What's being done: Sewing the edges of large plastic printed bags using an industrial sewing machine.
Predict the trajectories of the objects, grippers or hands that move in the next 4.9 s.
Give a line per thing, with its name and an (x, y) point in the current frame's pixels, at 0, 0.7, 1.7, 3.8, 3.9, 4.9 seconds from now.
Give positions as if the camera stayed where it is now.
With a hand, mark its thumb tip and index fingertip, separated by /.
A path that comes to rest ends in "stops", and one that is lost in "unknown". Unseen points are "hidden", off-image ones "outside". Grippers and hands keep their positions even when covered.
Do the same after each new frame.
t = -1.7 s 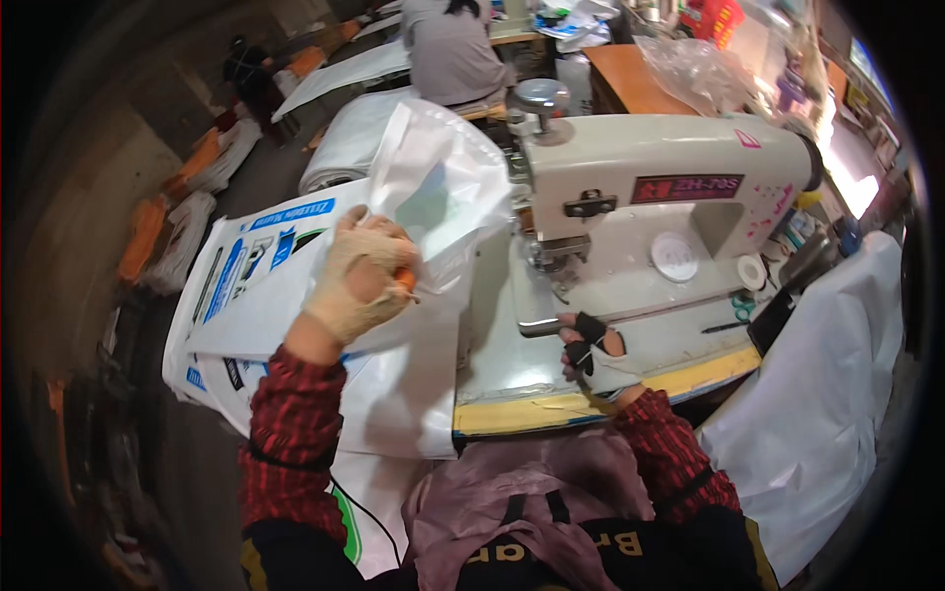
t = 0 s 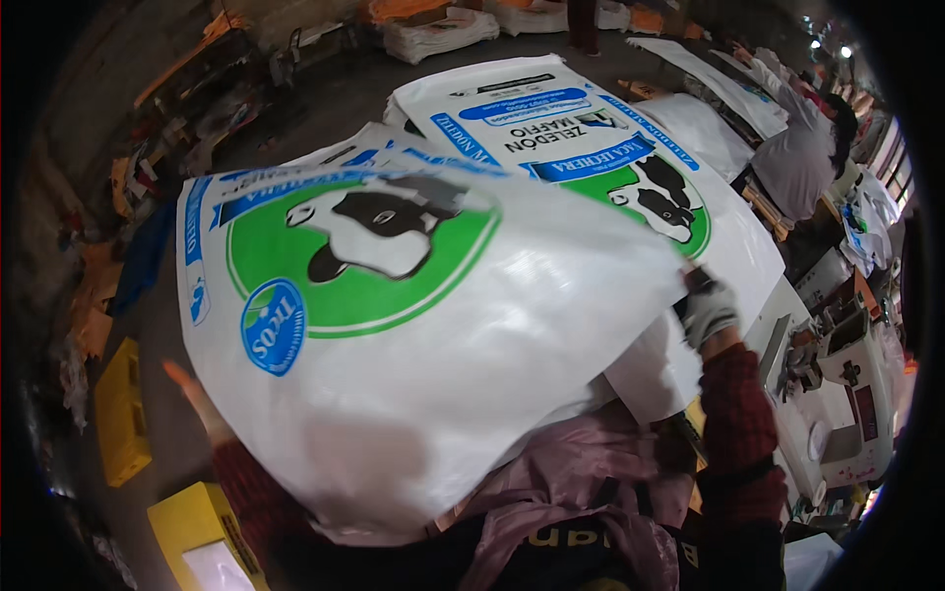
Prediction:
white cow-print plastic bag: (406, 310) (423, 369) (447, 365) (499, 361) stops
white cow-print plastic bag: (598, 185) (598, 185) (598, 185) (654, 229) (657, 229) (682, 251)
left hand: (175, 361)/(216, 331) (307, 475)/(302, 461) (343, 474)/(330, 451) (702, 306)/(698, 309) (702, 304)/(697, 308) (703, 196)/(708, 188)
right hand: (685, 285)/(685, 272) (600, 415)/(605, 395) (601, 396)/(605, 392) (713, 391)/(710, 382) (722, 381)/(718, 373) (750, 355)/(756, 347)

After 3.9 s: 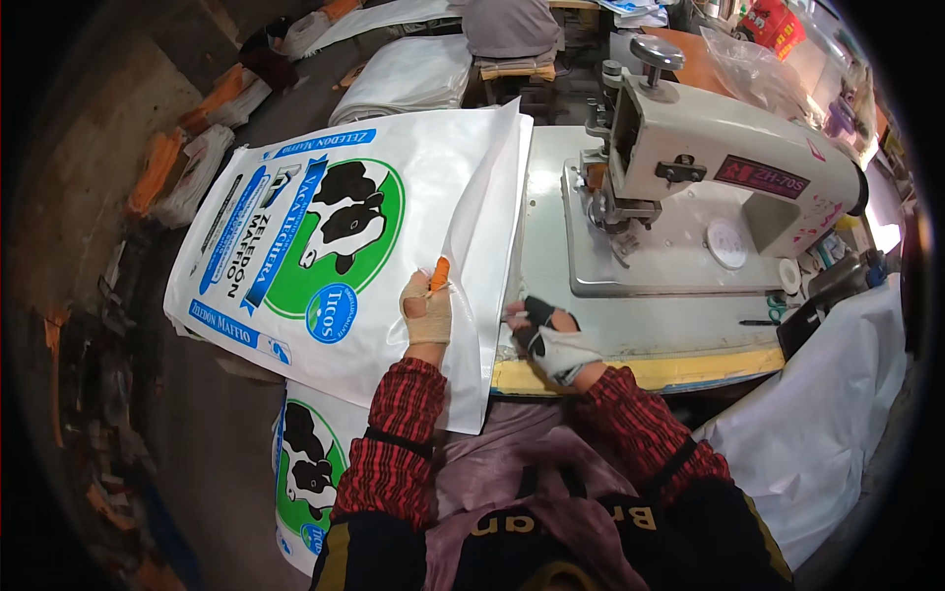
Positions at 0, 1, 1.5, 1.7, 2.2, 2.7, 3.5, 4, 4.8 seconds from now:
white cow-print plastic bag: (354, 251) (350, 278) (401, 328) (428, 316) (478, 335) (467, 277) (473, 250) (461, 264) (445, 259)
left hand: (437, 276)/(439, 283) (212, 332)/(206, 325) (352, 148)/(350, 147) (432, 90)/(416, 80) (569, 229)/(563, 220) (523, 324)/(513, 322) (498, 371)/(492, 344) (577, 493)/(573, 474) (580, 482)/(579, 468)
right hand: (513, 330)/(509, 321) (507, 290)/(515, 270) (604, 354)/(594, 341) (587, 367)/(575, 355) (604, 461)/(612, 441) (583, 339)/(586, 290) (582, 351)/(594, 312) (581, 321)/(586, 316) (571, 333)/(573, 320)

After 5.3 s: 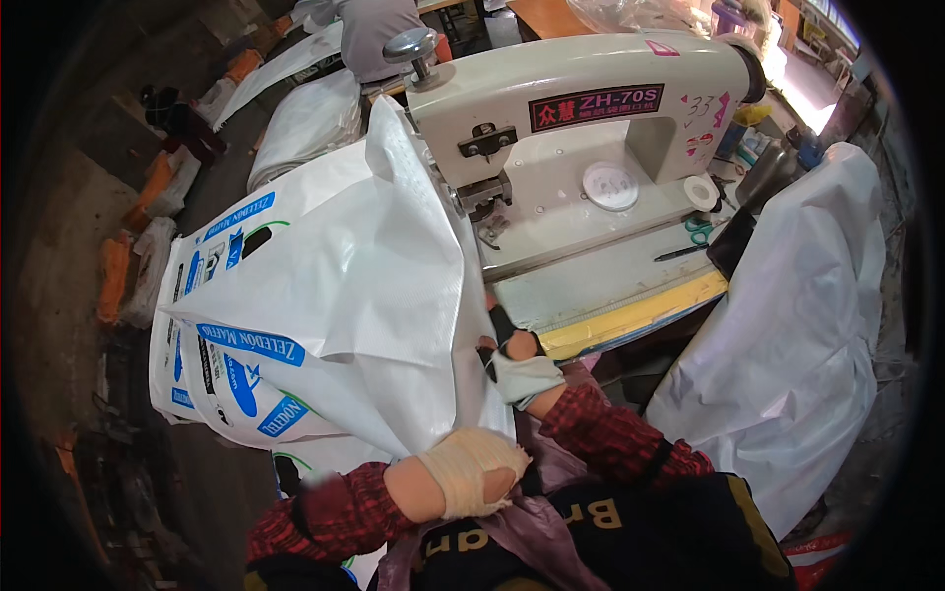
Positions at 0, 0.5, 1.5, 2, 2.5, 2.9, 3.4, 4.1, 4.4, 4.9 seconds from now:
white cow-print plastic bag: (351, 295) (347, 288) (354, 281) (348, 281) (297, 221) (261, 263) (157, 406) (183, 384) (266, 445) (292, 535)
left hand: (505, 489)/(503, 473) (523, 441)/(516, 426) (525, 453)/(520, 442) (524, 451)/(518, 439) (444, 253)/(438, 246) (263, 322)/(238, 310) (207, 402)/(216, 392) (229, 451)/(228, 451) outside/(184, 587) outside
right hand: (487, 355)/(490, 315) (484, 316)/(489, 290) (491, 333)/(494, 295) (489, 325)/(497, 325) (505, 292)/(504, 296) (479, 274)/(471, 261) (376, 341)/(378, 312) outside (339, 115)/(343, 113) (355, 440)/(357, 425)

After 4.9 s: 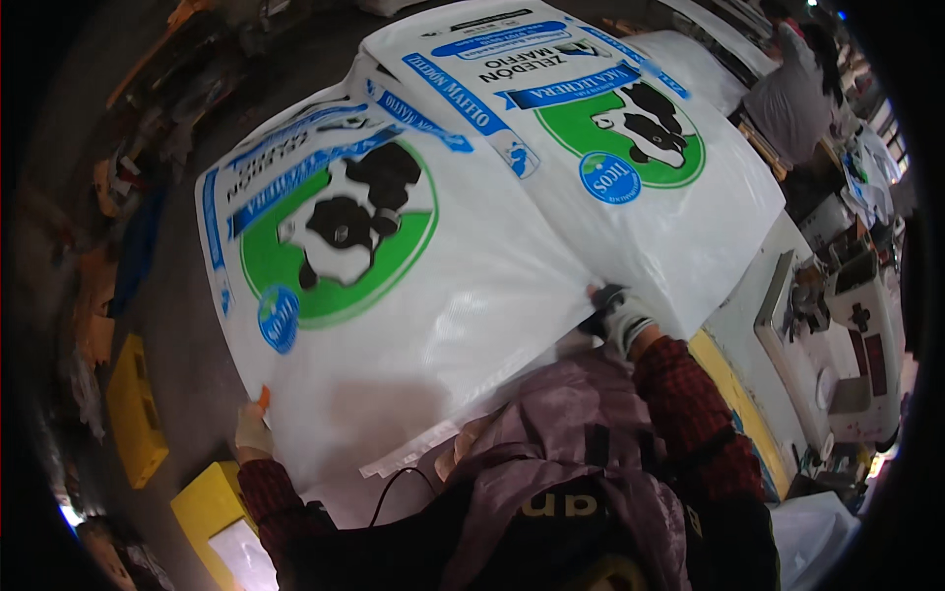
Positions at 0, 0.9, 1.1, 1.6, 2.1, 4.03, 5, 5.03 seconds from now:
white cow-print plastic bag: (384, 281) (444, 299) (445, 291) (629, 402) stops
white cow-print plastic bag: (598, 140) (598, 140) (598, 140) (598, 140) (598, 140) (624, 195) (648, 255) (652, 260)
left hand: (271, 404)/(268, 394) (349, 405)/(333, 408) (420, 436)/(411, 430) (505, 363)/(488, 368) (659, 397)/(667, 367) (682, 172)/(677, 182) (808, 186)/(797, 185) (818, 182)/(808, 177)
right hand: (589, 305)/(594, 295) (619, 348)/(624, 342) (601, 342)/(606, 335) (605, 361)/(609, 357) (634, 407)/(652, 379) (712, 335)/(713, 330) (763, 379)/(768, 367) (765, 376)/(770, 365)

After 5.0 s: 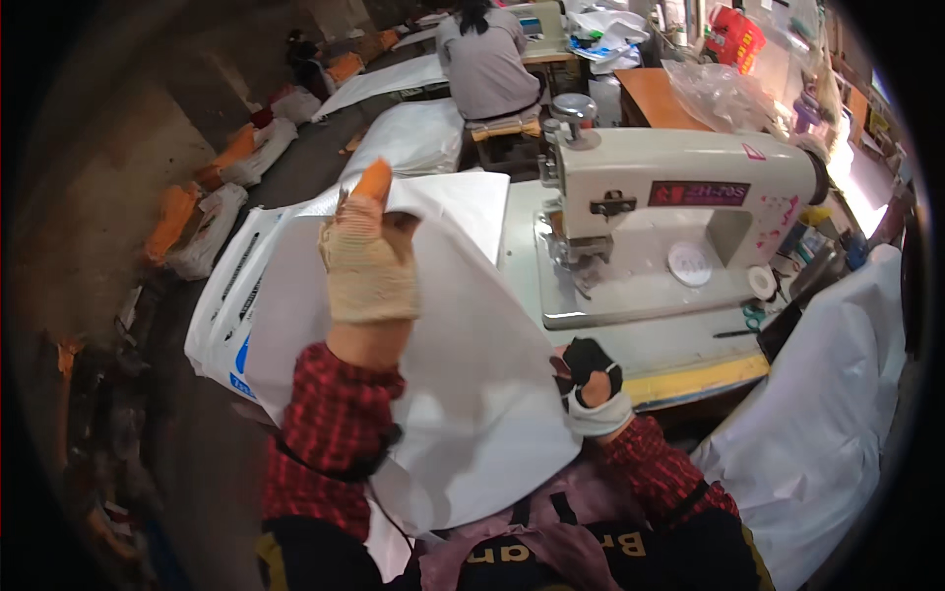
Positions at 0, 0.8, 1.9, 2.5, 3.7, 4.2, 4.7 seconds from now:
white cow-print plastic bag: (428, 362) (459, 365) (440, 289) (431, 320) (430, 297) stops
left hand: (398, 208)/(394, 214) (546, 269)/(539, 257) (457, 410)/(457, 395) (522, 511)/(525, 497) (535, 483)/(535, 479) (548, 477)/(541, 469) (571, 471)/(568, 459)
right hand: (558, 374)/(555, 360) (577, 465)/(578, 461) (566, 321)/(569, 303) (555, 371)/(555, 352) (550, 402)/(564, 364) (557, 356)/(561, 339) (558, 353)/(565, 353)

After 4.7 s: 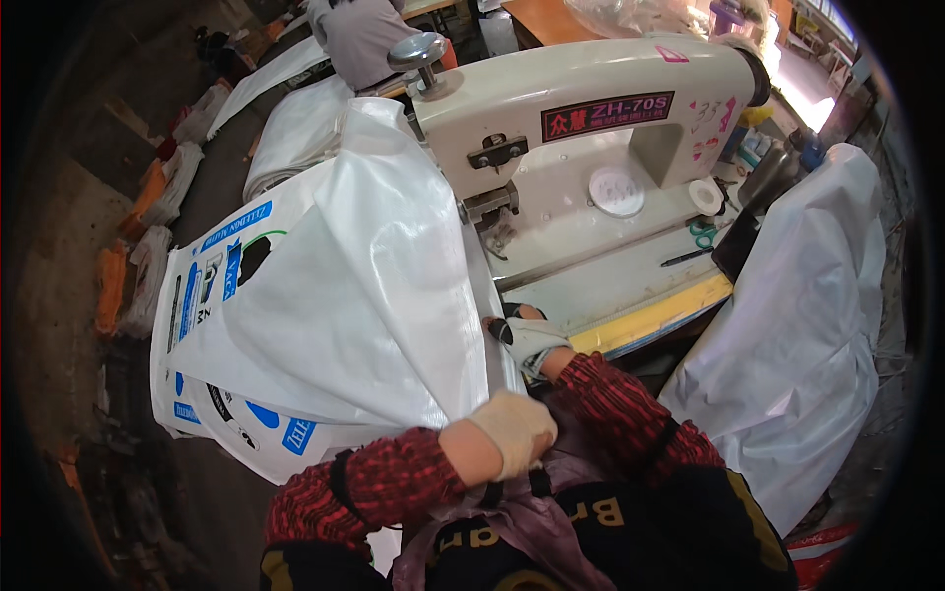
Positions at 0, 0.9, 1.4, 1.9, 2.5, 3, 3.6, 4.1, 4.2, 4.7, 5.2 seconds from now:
white cow-print plastic bag: (347, 295) (224, 299) (252, 348) (212, 389) (261, 486) (293, 561) (281, 543) (301, 526) stops
white cow-print plastic bag: (211, 273) (211, 273) (211, 273) (211, 273) (211, 273) (211, 273) (211, 273) (211, 273) (211, 273) (211, 273) (258, 326)
left hand: (532, 454)/(526, 442) (298, 401)/(274, 390) (193, 444)/(192, 435) (306, 425)/(321, 420) outside outside outside (476, 581)/(470, 580) (469, 574)/(466, 575) (374, 328)/(342, 314) (338, 315)/(344, 327)
right hand: (488, 324)/(499, 319) (424, 297)/(413, 236) (302, 405)/(263, 336) (367, 142)/(341, 63) (280, 111)/(301, 84) (382, 405)/(377, 390) (431, 398)/(436, 390) (424, 405)/(431, 393) (427, 408)/(434, 397) (452, 432)/(461, 420) (420, 370)/(419, 359)

